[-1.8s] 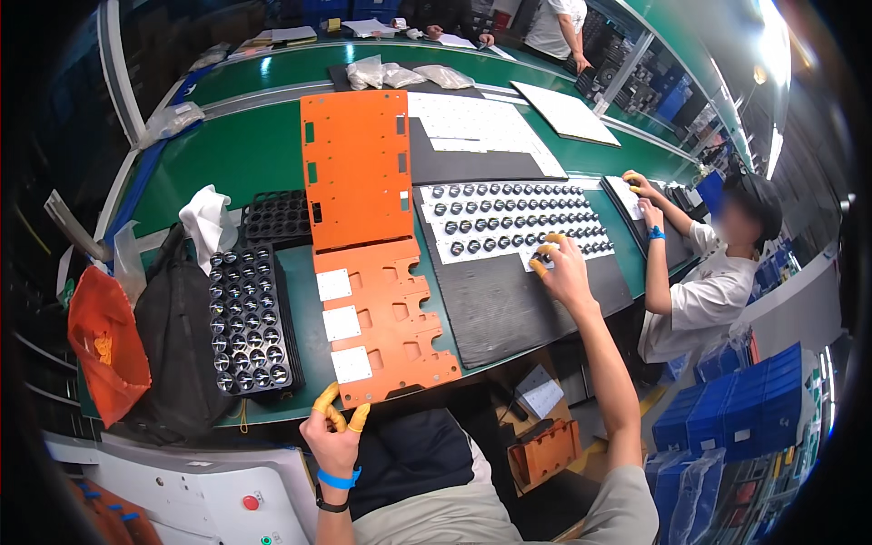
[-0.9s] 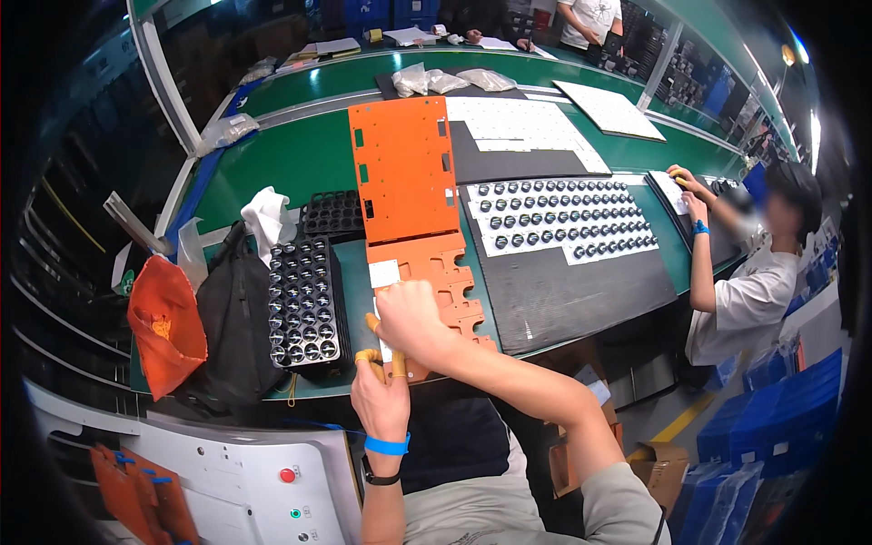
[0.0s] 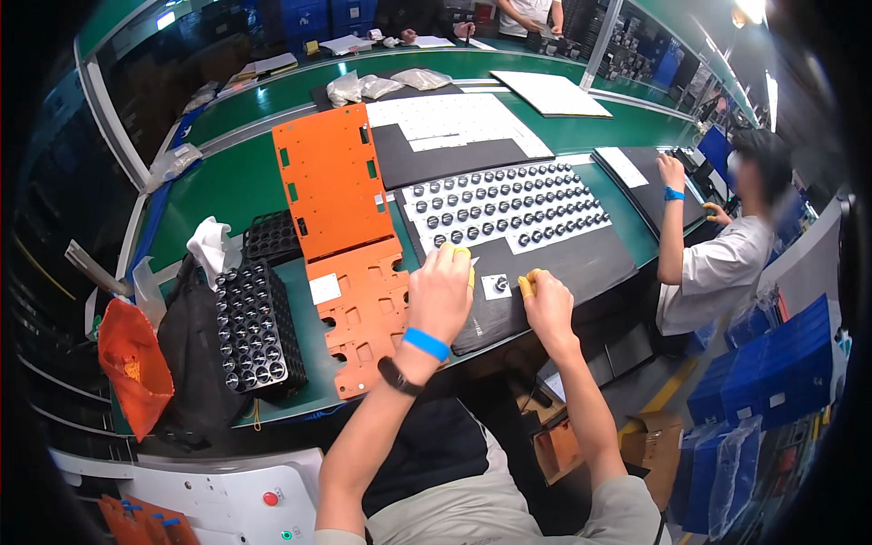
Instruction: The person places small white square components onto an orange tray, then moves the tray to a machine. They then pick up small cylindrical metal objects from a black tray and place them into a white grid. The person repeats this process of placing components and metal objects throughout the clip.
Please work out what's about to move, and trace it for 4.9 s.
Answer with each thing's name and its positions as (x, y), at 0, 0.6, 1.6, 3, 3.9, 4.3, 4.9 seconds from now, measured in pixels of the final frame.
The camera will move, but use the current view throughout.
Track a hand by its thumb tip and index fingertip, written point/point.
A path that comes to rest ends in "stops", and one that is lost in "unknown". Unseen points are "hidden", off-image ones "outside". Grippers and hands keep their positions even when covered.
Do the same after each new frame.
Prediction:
white square board with round lens: (425, 322) (477, 295) (479, 290) hidden hidden (497, 249) hidden
white square board with round lens: (497, 285) (509, 259) (510, 243) (510, 243) (510, 243) (510, 243) hidden
white square board with round lens: (324, 287) (324, 287) (324, 287) (324, 287) (427, 224) (473, 265) (465, 268)
left hand: (466, 274)/(459, 270) (482, 277)/(467, 281) (455, 257)/(454, 267) (467, 272)/(459, 279) (466, 281)/(459, 284) (468, 282)/(461, 285) (459, 269)/(452, 277)
right hand: (519, 282)/(527, 284) (509, 260)/(518, 247) (477, 295)/(490, 282) (417, 258)/(420, 247) (439, 234)/(440, 237) (487, 265)/(492, 268) (471, 278)/(477, 263)

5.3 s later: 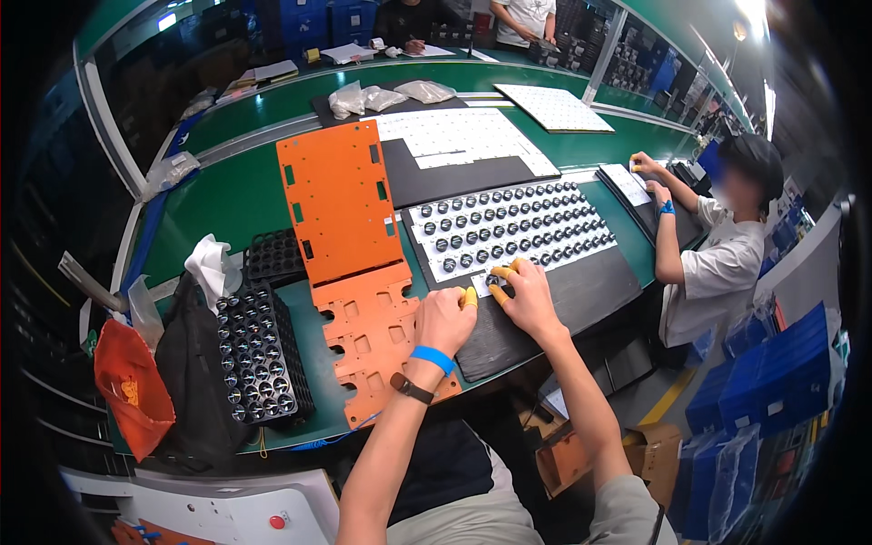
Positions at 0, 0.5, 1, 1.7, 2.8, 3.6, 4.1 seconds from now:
bunch of small white square boards: (443, 159) (443, 159) (443, 159) (431, 161) (408, 167) (405, 175) (439, 176)
left hand: (471, 293)/(462, 304) (473, 305)/(465, 312) (476, 319)/(465, 326) (486, 323)/(469, 332) stops
right hand: (495, 288)/(496, 274) (490, 281)/(494, 263) (424, 174)/(434, 157) (399, 175)/(413, 155) (391, 167)/(391, 159) (385, 177)/(386, 170) (440, 183)/(440, 177)

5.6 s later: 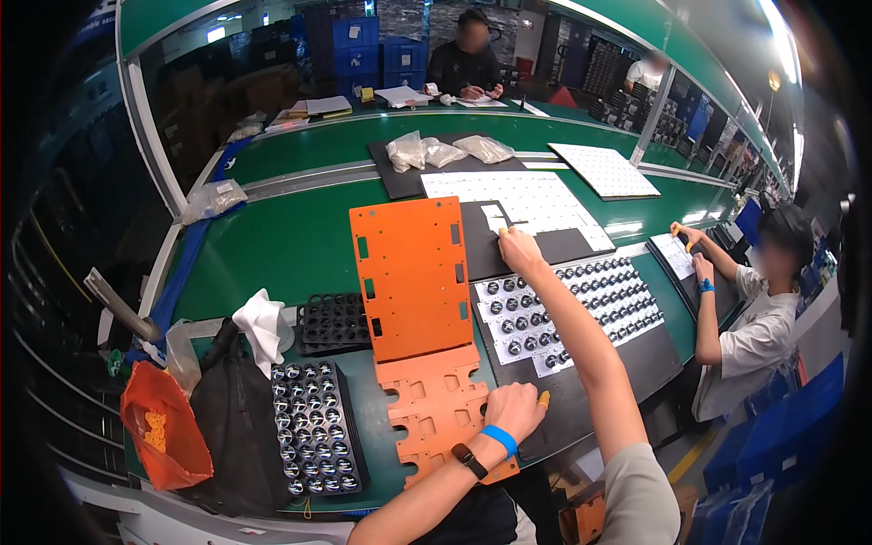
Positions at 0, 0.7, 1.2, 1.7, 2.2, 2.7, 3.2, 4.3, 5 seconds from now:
bunch of small white square boards: (507, 236) (508, 232) (508, 233) (514, 233) (502, 233) (492, 236) (504, 224) (493, 222) (504, 222)
right hand: (507, 242)/(507, 238) (506, 243)/(506, 235) (508, 242)/(504, 229) (511, 236)/(513, 236) (499, 242)/(499, 240) (488, 239)/(494, 239) (503, 232)/(502, 219) (491, 225)/(493, 221) (502, 225)/(502, 214)

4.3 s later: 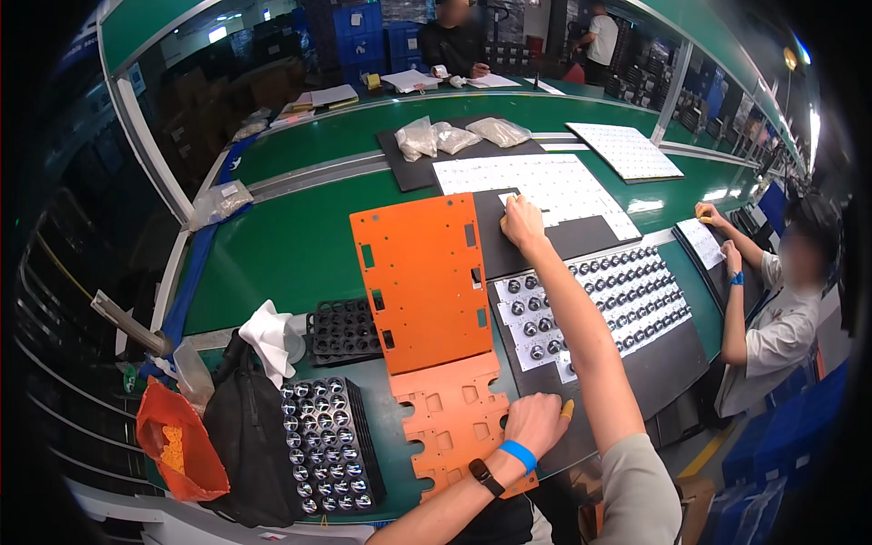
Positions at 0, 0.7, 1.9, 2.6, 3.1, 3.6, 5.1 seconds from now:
bunch of small white square boards: (512, 210) (524, 209) (496, 203) (495, 200) (508, 199) (515, 198) (471, 420)
left hand: (568, 408)/(549, 416) (567, 409)/(548, 416) (562, 413)/(548, 417) (561, 413)/(547, 417) (568, 409)/(549, 417) (566, 410)/(547, 417) (443, 394)/(493, 378)
right hand: (510, 214)/(512, 209) (522, 212)/(521, 201) (495, 204)/(501, 205) (489, 208)/(494, 202) (499, 203)/(504, 197) (510, 200)/(506, 187) (479, 431)/(469, 405)

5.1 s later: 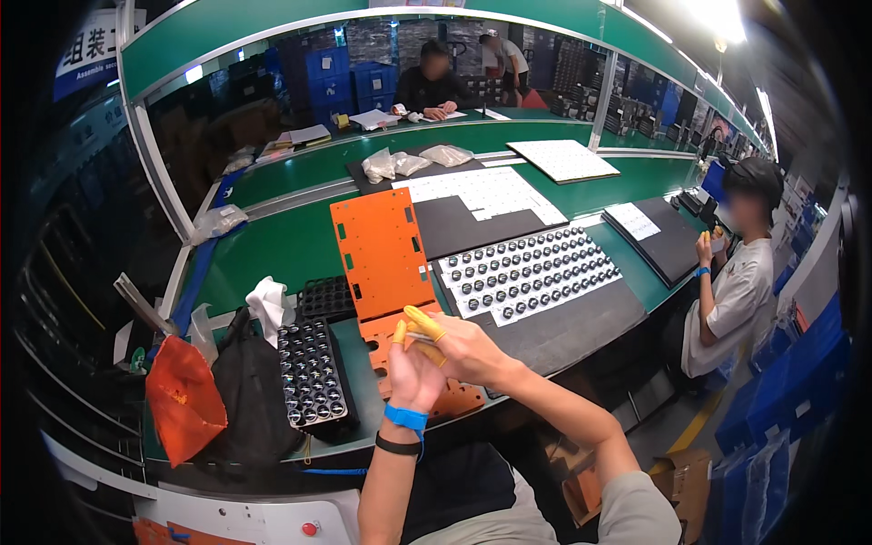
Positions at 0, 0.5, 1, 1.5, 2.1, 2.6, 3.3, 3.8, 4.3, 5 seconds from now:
bunch of small white square boards: (420, 339) (399, 363) (409, 400) (406, 426) (399, 424) (389, 418) (378, 423) (382, 425) (391, 427) (415, 398)
small round metallic lens: hidden hidden hidden (315, 316) (310, 312) (377, 366) (397, 400) (397, 404) (400, 409) hidden
small white square board: hidden hidden hidden hidden hidden (381, 396) (383, 403) (386, 408) (388, 407) (449, 313)
left hand: (399, 323)/(436, 312) (382, 342)/(401, 335) (389, 380)/(401, 370) (394, 413)/(395, 396) (391, 411)/(390, 391) (366, 395)/(385, 375) (379, 407)/(384, 380) (378, 411)/(387, 387) (378, 408)/(391, 389) (398, 376)/(408, 359)
right hand: (426, 346)/(412, 314) (399, 378)/(382, 339) (346, 376)/(337, 353) (308, 330)/(310, 314) (305, 320)/(310, 308) (379, 375)/(378, 356) (410, 402)/(393, 391) (410, 408)/(387, 393) (416, 419)/(391, 396) (455, 313)/(463, 318)

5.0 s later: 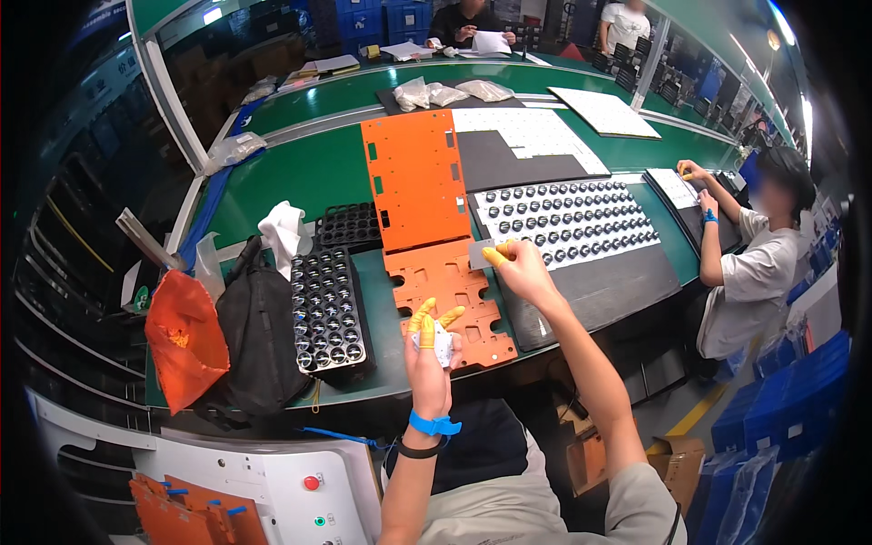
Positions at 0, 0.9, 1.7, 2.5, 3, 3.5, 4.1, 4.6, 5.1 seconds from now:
bunch of small white square boards: (439, 346) (426, 371) (404, 412) (384, 404) (398, 394) (417, 376) (439, 355) (430, 363) (391, 407)
small white square board: (482, 253) (470, 263) stops
small round metallic lens: hidden hidden hidden (426, 386) (429, 382) (448, 360) hidden hidden hidden
small white square board: hidden hidden hidden (409, 394) (419, 380) (439, 353) (485, 293) (479, 294) (473, 300)
left hand: (422, 320)/(434, 301) (404, 349)/(426, 337) (380, 392)/(406, 380) (400, 401)/(409, 360) (415, 383)/(422, 355) (446, 361)/(436, 339) (457, 336)/(455, 321) (430, 353)/(434, 332) (367, 388)/(394, 370)
right hand: (488, 254)/(495, 260) (473, 261)/(495, 263) (310, 364)/(333, 351) (437, 396)/(419, 373) (453, 392)/(434, 372) (462, 377)/(461, 349) (491, 291)/(506, 307) (486, 291)/(514, 295) (328, 336)/(351, 326)

